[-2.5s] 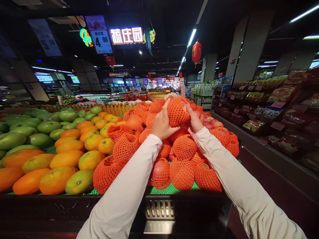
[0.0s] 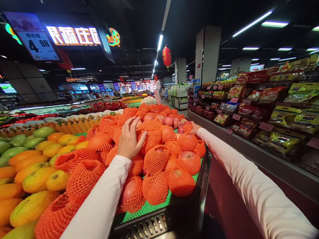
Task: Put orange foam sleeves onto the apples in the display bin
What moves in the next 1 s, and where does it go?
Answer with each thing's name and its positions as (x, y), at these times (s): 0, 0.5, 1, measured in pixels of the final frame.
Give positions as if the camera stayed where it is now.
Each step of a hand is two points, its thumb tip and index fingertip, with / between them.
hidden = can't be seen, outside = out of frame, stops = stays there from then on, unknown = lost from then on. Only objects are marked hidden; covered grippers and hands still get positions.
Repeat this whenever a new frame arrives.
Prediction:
left hand: (146, 133)/(140, 118) (146, 133)/(141, 117) (148, 136)/(147, 131)
right hand: (187, 135)/(188, 125) (185, 134)/(183, 121) (157, 121)/(161, 111)

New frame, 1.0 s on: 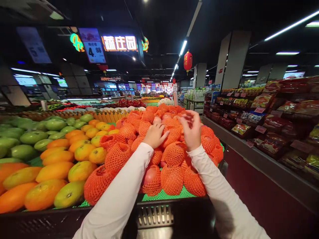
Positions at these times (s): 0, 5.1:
left hand: (168, 132)/(167, 128) (148, 124)/(142, 115)
right hand: (182, 118)/(185, 110) (214, 123)/(213, 123)

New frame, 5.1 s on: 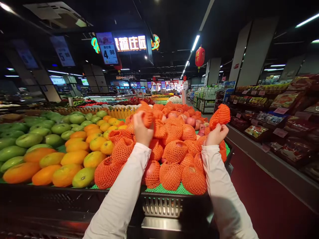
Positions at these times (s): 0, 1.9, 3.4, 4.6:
orange foam sleeve: (220, 117) hidden (221, 123) hidden
orange foam sleeve: (147, 116) (158, 104) hidden hidden
left hand: (151, 121)/(147, 113) (167, 111)/(158, 108) (213, 130)/(208, 133) (196, 132)/(188, 129)

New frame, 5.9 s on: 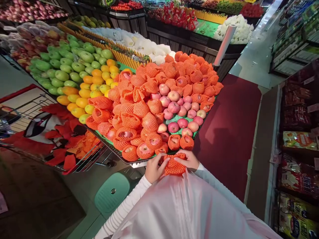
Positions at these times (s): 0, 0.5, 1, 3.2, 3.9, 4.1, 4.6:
orange foam sleeve: (174, 165) (179, 161) (177, 145) (169, 156) (176, 156) (177, 158) (177, 155)
pink-red apple: (173, 127) (173, 127) (173, 127) (172, 137) (175, 158) (179, 159) (177, 156)
left hand: (168, 159)/(167, 157) (170, 158)/(171, 158) (164, 140)/(164, 138) (165, 137)/(172, 131) (167, 155)/(176, 150) (170, 157)/(178, 153) (172, 155)/(176, 147)
right hand: (174, 159)/(174, 157) (185, 148)/(181, 147) (188, 144)/(190, 146) (172, 147)/(172, 147) (179, 141)/(181, 143) (177, 138)/(178, 141) (184, 156)/(185, 141)

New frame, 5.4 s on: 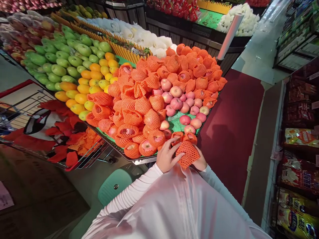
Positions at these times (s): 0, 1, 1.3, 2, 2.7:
orange foam sleeve: (187, 153) (187, 149) (186, 152) (158, 143) (151, 138)
pink-red apple: (187, 155) (191, 148) (188, 152) (164, 141) (153, 137)
red apple: (185, 120) (185, 120) (185, 120) (185, 120) (176, 123)
left hand: (183, 155)/(184, 145) (177, 148)/(177, 144) (179, 157)/(176, 148) (163, 155)/(155, 134) (150, 142)/(146, 128)

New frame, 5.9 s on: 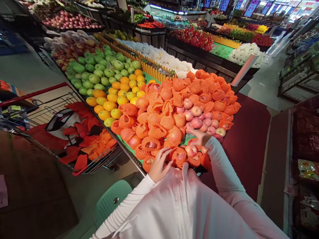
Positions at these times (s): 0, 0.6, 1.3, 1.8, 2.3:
orange foam sleeve: hidden hidden (201, 167) (217, 182) (216, 181)
left hand: (171, 162)/(172, 150) (168, 162)/(168, 151) (191, 164)/(189, 166) (216, 189)/(217, 181) (211, 171)/(209, 166)
right hand: (187, 139)/(183, 127) (177, 112)/(177, 111) (200, 161)/(197, 151) (217, 172)/(208, 162) (218, 171)/(215, 172)

